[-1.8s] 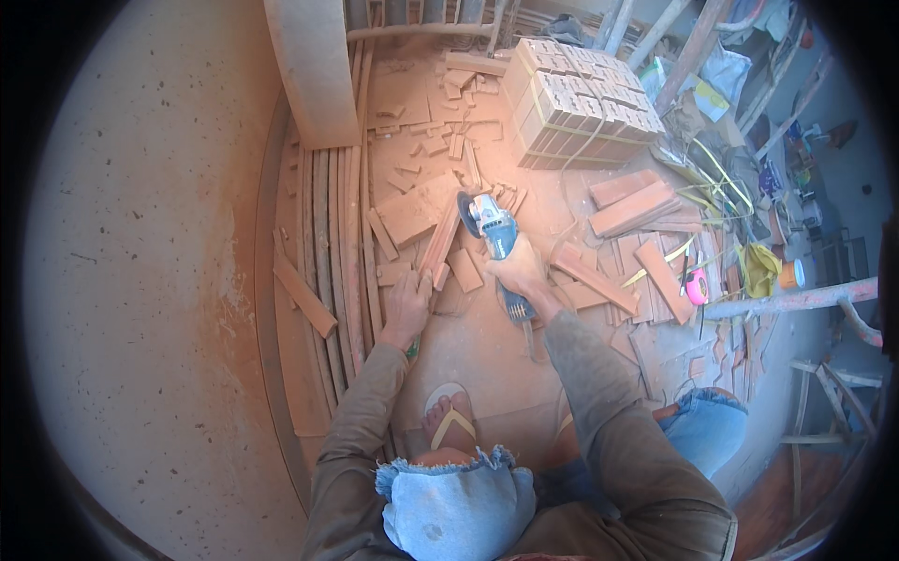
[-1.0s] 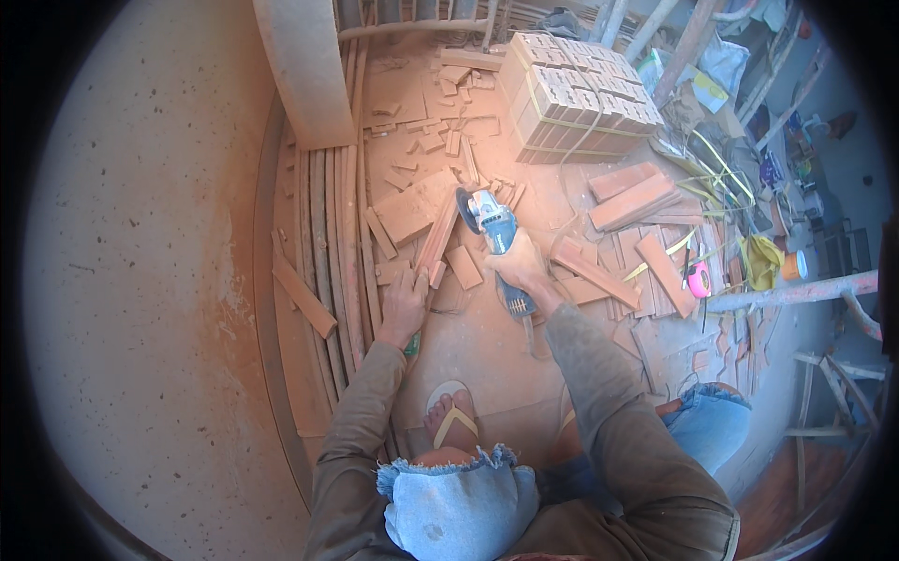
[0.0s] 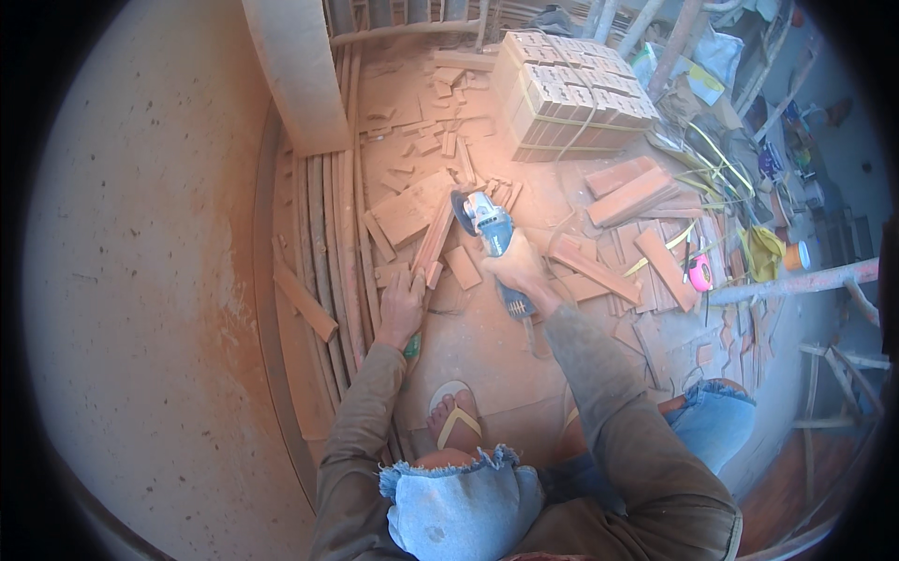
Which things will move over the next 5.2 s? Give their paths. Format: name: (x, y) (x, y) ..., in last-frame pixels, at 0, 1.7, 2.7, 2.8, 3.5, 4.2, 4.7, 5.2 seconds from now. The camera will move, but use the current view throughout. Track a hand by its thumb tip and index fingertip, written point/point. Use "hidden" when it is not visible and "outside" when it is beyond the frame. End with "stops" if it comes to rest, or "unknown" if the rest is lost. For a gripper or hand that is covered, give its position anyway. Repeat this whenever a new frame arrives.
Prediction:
left hand: (424, 286)/(420, 270) (422, 284)/(418, 268) (408, 279)/(405, 265) (404, 278)/(401, 265) (406, 271)/(404, 257) stops
right hand: (487, 259)/(510, 242) (488, 258)/(510, 240) (491, 261)/(512, 242) (494, 260)/(517, 241) (498, 248)/(514, 215) stops

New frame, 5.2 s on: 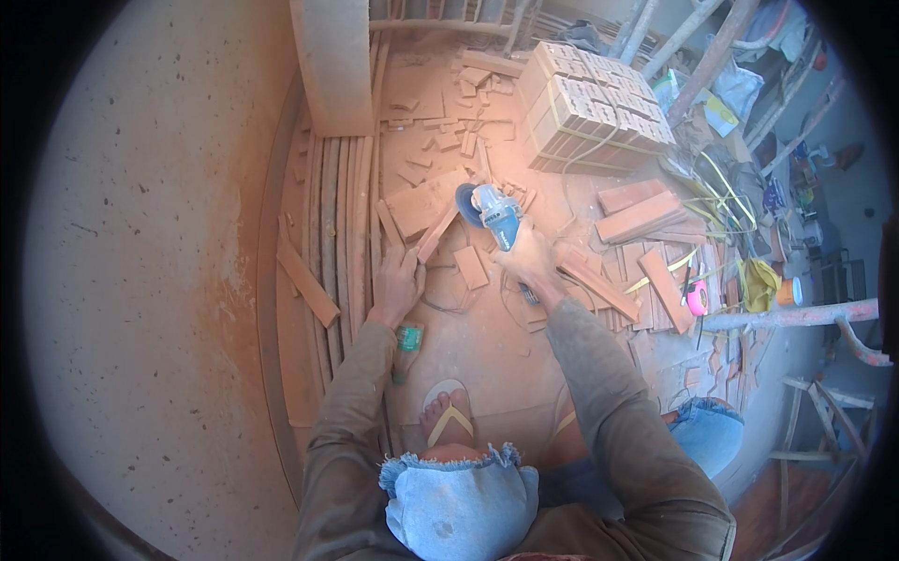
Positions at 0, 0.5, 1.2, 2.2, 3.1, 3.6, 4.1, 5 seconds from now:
blue angle grinder: (506, 231) (499, 236) (472, 229) (466, 227) (467, 224) (474, 220) (464, 222) (491, 223)
long terracotta tile strip: (442, 223) (431, 216) (430, 214) stops
left hand: (419, 262)/(418, 250) (401, 254)/(400, 245) (399, 249)/(395, 246) (390, 250)/(387, 246) stops
right hand: (498, 251)/(525, 225) (499, 258)/(516, 219) (489, 243)/(483, 205) (476, 234)/(468, 199) (472, 229)/(467, 195) (478, 224)/(473, 191) (466, 226)/(460, 194) (497, 234)/(493, 197)

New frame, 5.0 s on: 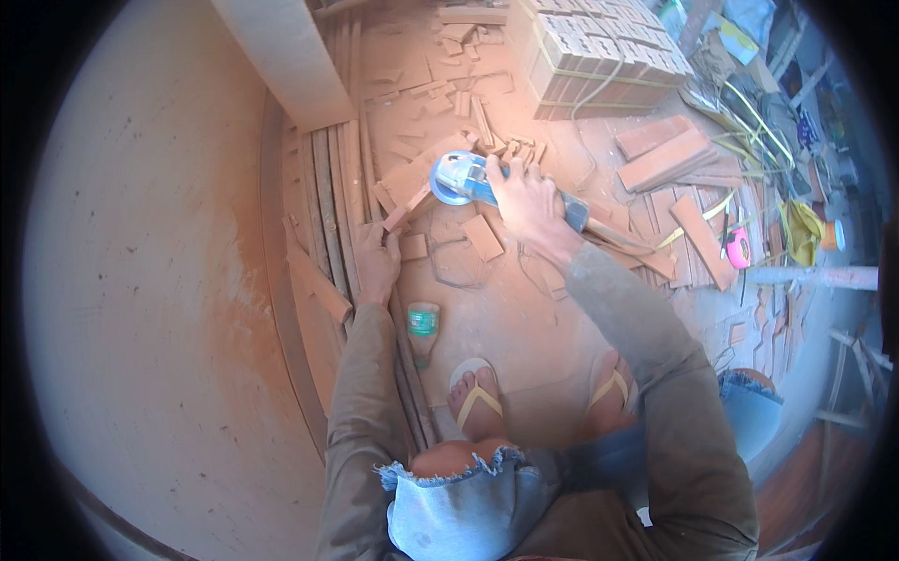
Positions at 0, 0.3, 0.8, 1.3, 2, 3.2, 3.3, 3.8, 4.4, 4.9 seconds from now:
blue angle grinder: (496, 188) (473, 203) (500, 195) (501, 196) (494, 206) (492, 206) (488, 208) (503, 200) (503, 197) (480, 209)
right hand: (504, 199)/(493, 159) (490, 210)/(479, 176) (517, 207)/(509, 164) (520, 217)/(514, 167) (512, 221)/(504, 179) (510, 222)/(503, 177) (508, 223)/(499, 179) (518, 221)/(513, 172) (518, 220)/(512, 169) (502, 220)/(490, 181)

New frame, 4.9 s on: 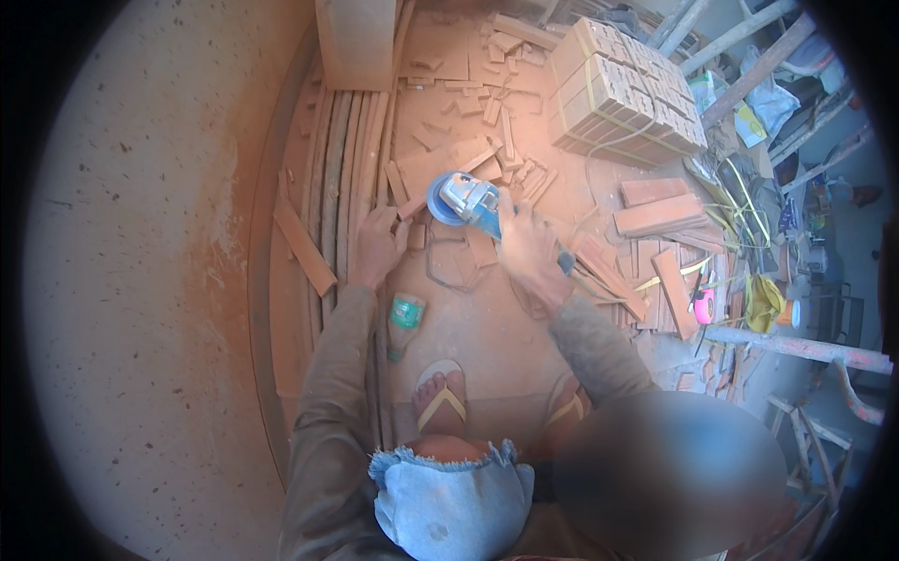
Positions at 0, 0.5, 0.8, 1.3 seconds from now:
blue angle grinder: (490, 216) (514, 210) (492, 217) (523, 209)
right hand: (509, 232)/(508, 192) (524, 235)/(531, 184) (509, 232)/(510, 190) (528, 230)/(540, 186)

